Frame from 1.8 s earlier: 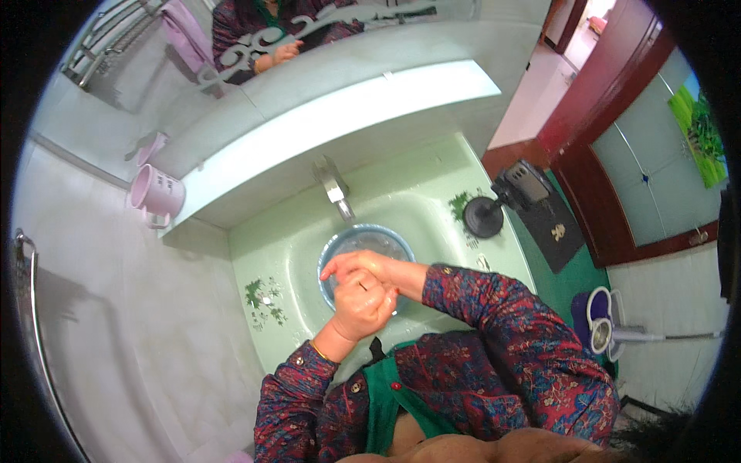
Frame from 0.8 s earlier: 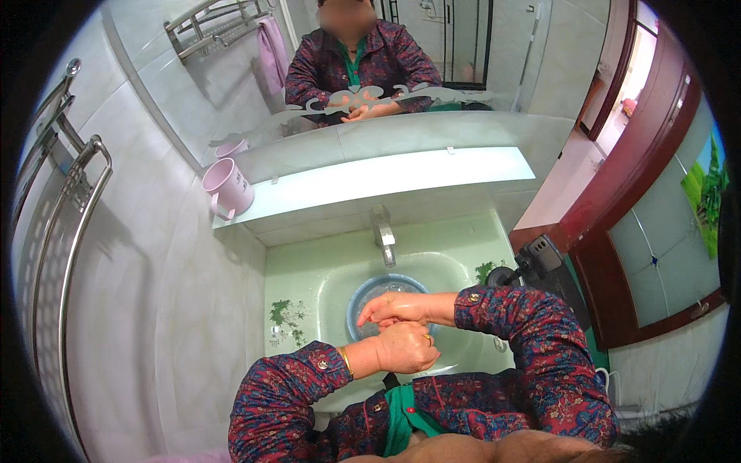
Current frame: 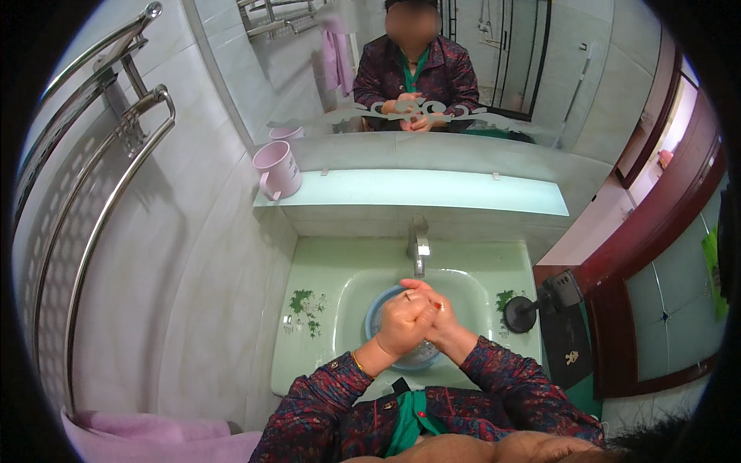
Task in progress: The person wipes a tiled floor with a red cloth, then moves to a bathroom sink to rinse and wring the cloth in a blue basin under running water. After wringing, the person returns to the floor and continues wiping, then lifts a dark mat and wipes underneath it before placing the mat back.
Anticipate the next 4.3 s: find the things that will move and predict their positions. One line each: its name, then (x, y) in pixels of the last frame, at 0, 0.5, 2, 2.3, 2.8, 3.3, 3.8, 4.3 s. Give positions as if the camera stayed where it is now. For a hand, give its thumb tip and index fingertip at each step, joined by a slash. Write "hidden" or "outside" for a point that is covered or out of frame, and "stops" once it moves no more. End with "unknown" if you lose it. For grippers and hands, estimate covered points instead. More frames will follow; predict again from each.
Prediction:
red patterned cloth: (424, 301) (423, 317) hidden hidden (408, 368) (368, 359) (390, 375) (443, 379)
left hand: (435, 308)/(429, 314) (463, 357)/(443, 357) (418, 375)/(404, 376) (422, 404)/(409, 400) (418, 353)/(409, 360) (354, 329)/(354, 347) (374, 342)/(376, 362) (430, 347)/(430, 366)
right hand: (418, 287)/(405, 283) (404, 307)/(390, 312) (386, 347)/(379, 348) (378, 364)/(370, 365) (404, 346)/(388, 355) (426, 376)/(426, 366) (498, 354)/(493, 344) (553, 371)/(553, 363)

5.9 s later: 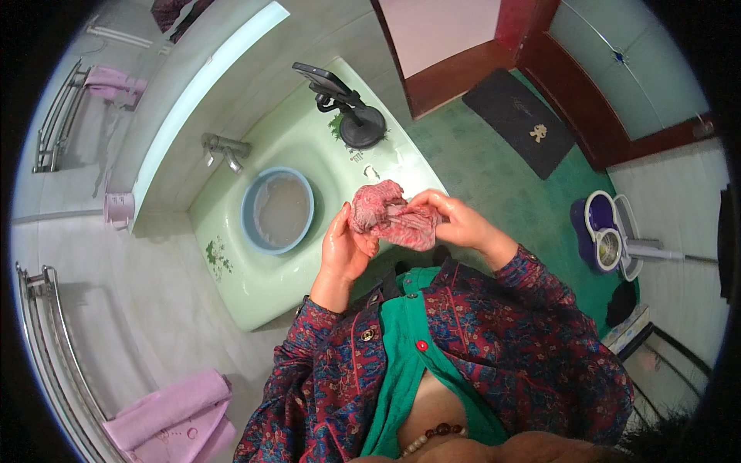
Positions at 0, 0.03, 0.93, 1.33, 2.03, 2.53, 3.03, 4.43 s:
red patterned cloth: (391, 216) (392, 220) (442, 274) (543, 236) (588, 200) (585, 110) (555, 83) (576, 31)
left hand: (345, 206)/(367, 205) (348, 206)/(370, 206) (421, 267)/(430, 239) (520, 212)/(525, 193) (565, 194)/(570, 182) (565, 92)/(569, 88) (529, 56)/(539, 59) (552, 5)/(565, 21)
right hand: (431, 224)/(409, 197) (428, 233)/(408, 205) (453, 295)/(451, 274) (575, 257)/(567, 245) (621, 210)/(616, 200) (619, 137)/(613, 132) (601, 97)/(593, 92) (592, 42)/(589, 44)

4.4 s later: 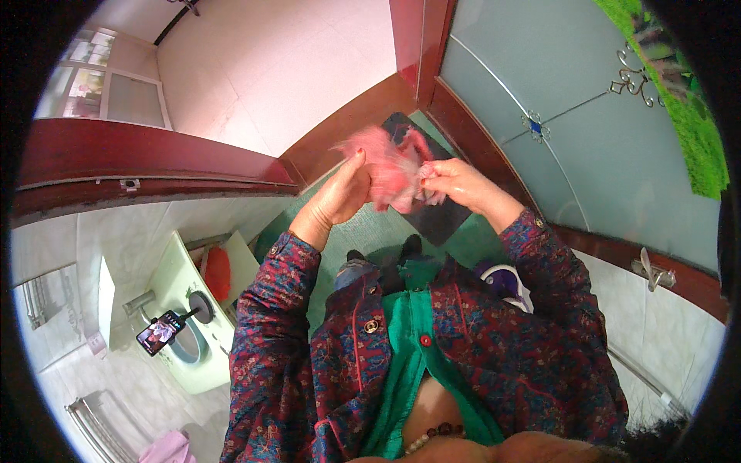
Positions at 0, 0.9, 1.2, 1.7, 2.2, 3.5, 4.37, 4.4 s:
red patterned cloth: (390, 169) (346, 129) (305, 154) (288, 134) (278, 143) stops
left hand: (341, 136)/(377, 148) (309, 154)/(315, 155) (266, 147)/(271, 148) (247, 146)/(249, 147) (246, 143)/(246, 146) (250, 149)/(249, 154) (251, 154)/(252, 157) (250, 156)/(253, 158)
right hand: (429, 175)/(422, 181) (392, 144)/(385, 140) (340, 154)/(332, 151) (323, 157)/(320, 158) (309, 157)/(306, 157) (314, 153)/(310, 154) (302, 146)/(299, 150) (302, 146)/(299, 149)

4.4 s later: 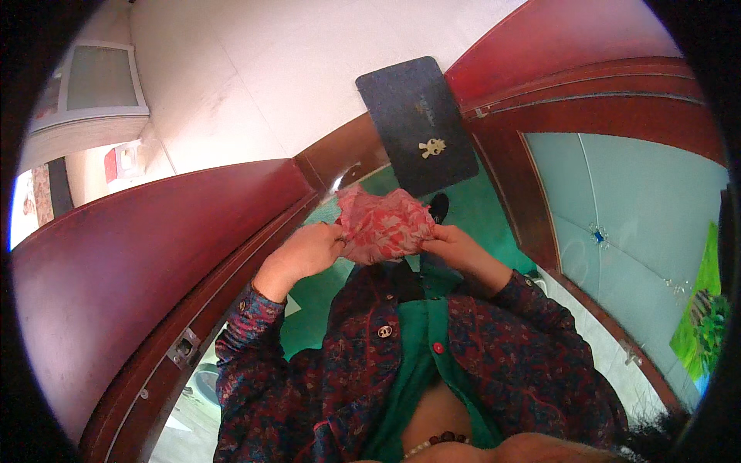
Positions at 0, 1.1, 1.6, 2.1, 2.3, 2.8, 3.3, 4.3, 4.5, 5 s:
red patterned cloth: (383, 225) (407, 171) (396, 138) (381, 96) (387, 106) (400, 108) stops
dark mat with rabbit motif: (417, 125) (417, 125) (417, 125) (417, 125) (417, 125) (371, 65) (369, 71) (369, 61) (370, 60) (374, 77)
left hand: (343, 243)/(340, 239) (367, 193)/(371, 196) (360, 141)/(357, 142) (383, 107)/(385, 106) (398, 117)/(395, 114) (376, 106)/(376, 108) (362, 102)/(356, 101) (365, 54)/(366, 60) (369, 49)/(370, 55) (314, 64)/(315, 68)
right hand: (421, 245)/(409, 240) (469, 165)/(463, 163) (450, 114)/(448, 111) (396, 73)/(397, 74) (402, 81)/(407, 82) (387, 63)/(382, 54) (382, 62)/(380, 58) (388, 59)/(385, 57) stops

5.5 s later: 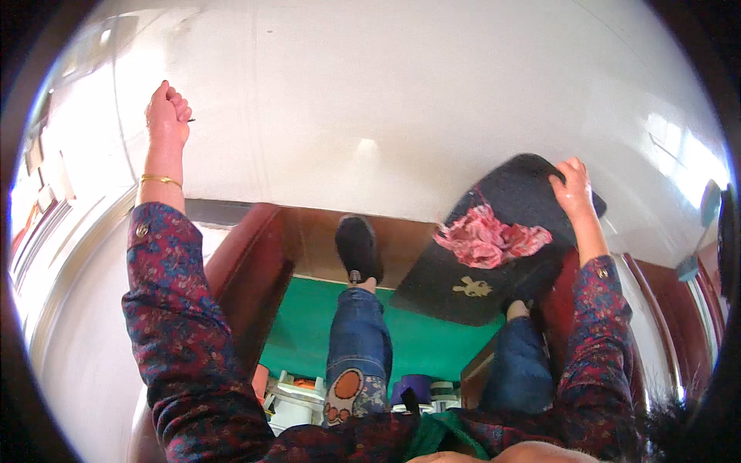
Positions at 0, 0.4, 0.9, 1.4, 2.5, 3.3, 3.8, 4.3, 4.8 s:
dark mat with rabbit motif: (500, 234) (497, 234) (497, 228) (419, 218) (419, 218) (505, 225) (508, 245) (537, 250) (505, 257)
left hand: (172, 80)/(175, 95) (172, 93)/(166, 92) (123, 120)/(158, 95) (131, 118)/(176, 75) (189, 77)/(178, 61) (442, 226)/(432, 203) (480, 213)/(473, 208) (545, 186)/(546, 177) (507, 235)/(521, 228)
right hand: (553, 178)/(557, 169) (556, 179)/(560, 169) (551, 158)/(557, 136) (189, 183)/(173, 142) (233, 12)/(231, 31) (534, 157)/(534, 137) (547, 195)/(552, 186) (550, 195)/(559, 177) (614, 243)/(600, 230)

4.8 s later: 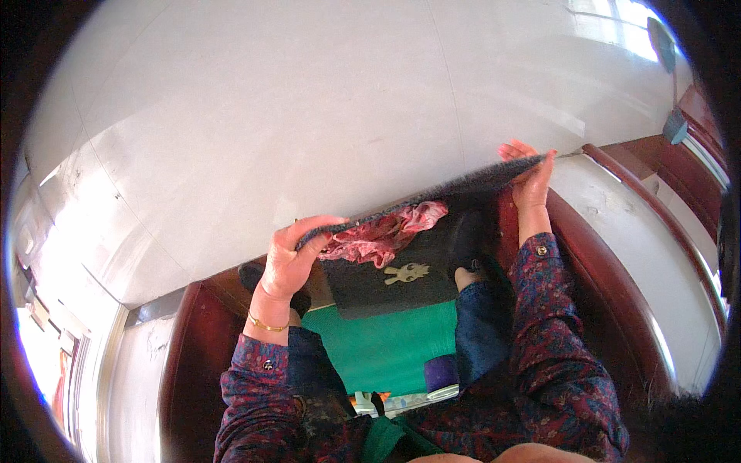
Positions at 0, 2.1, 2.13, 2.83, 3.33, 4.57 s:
dark mat with rabbit motif: (399, 237) (409, 187) stops
left hand: (329, 237)/(339, 221) (222, 178)/(238, 173) (216, 180)/(231, 175) (136, 254)/(153, 210) (114, 292)/(118, 247) (155, 254)/(135, 252)
right hand: (546, 150)/(520, 143) (292, 85)/(236, 103) (292, 88)/(232, 100) (170, 320)/(146, 295) (135, 254)/(127, 228) (226, 182)/(200, 154)

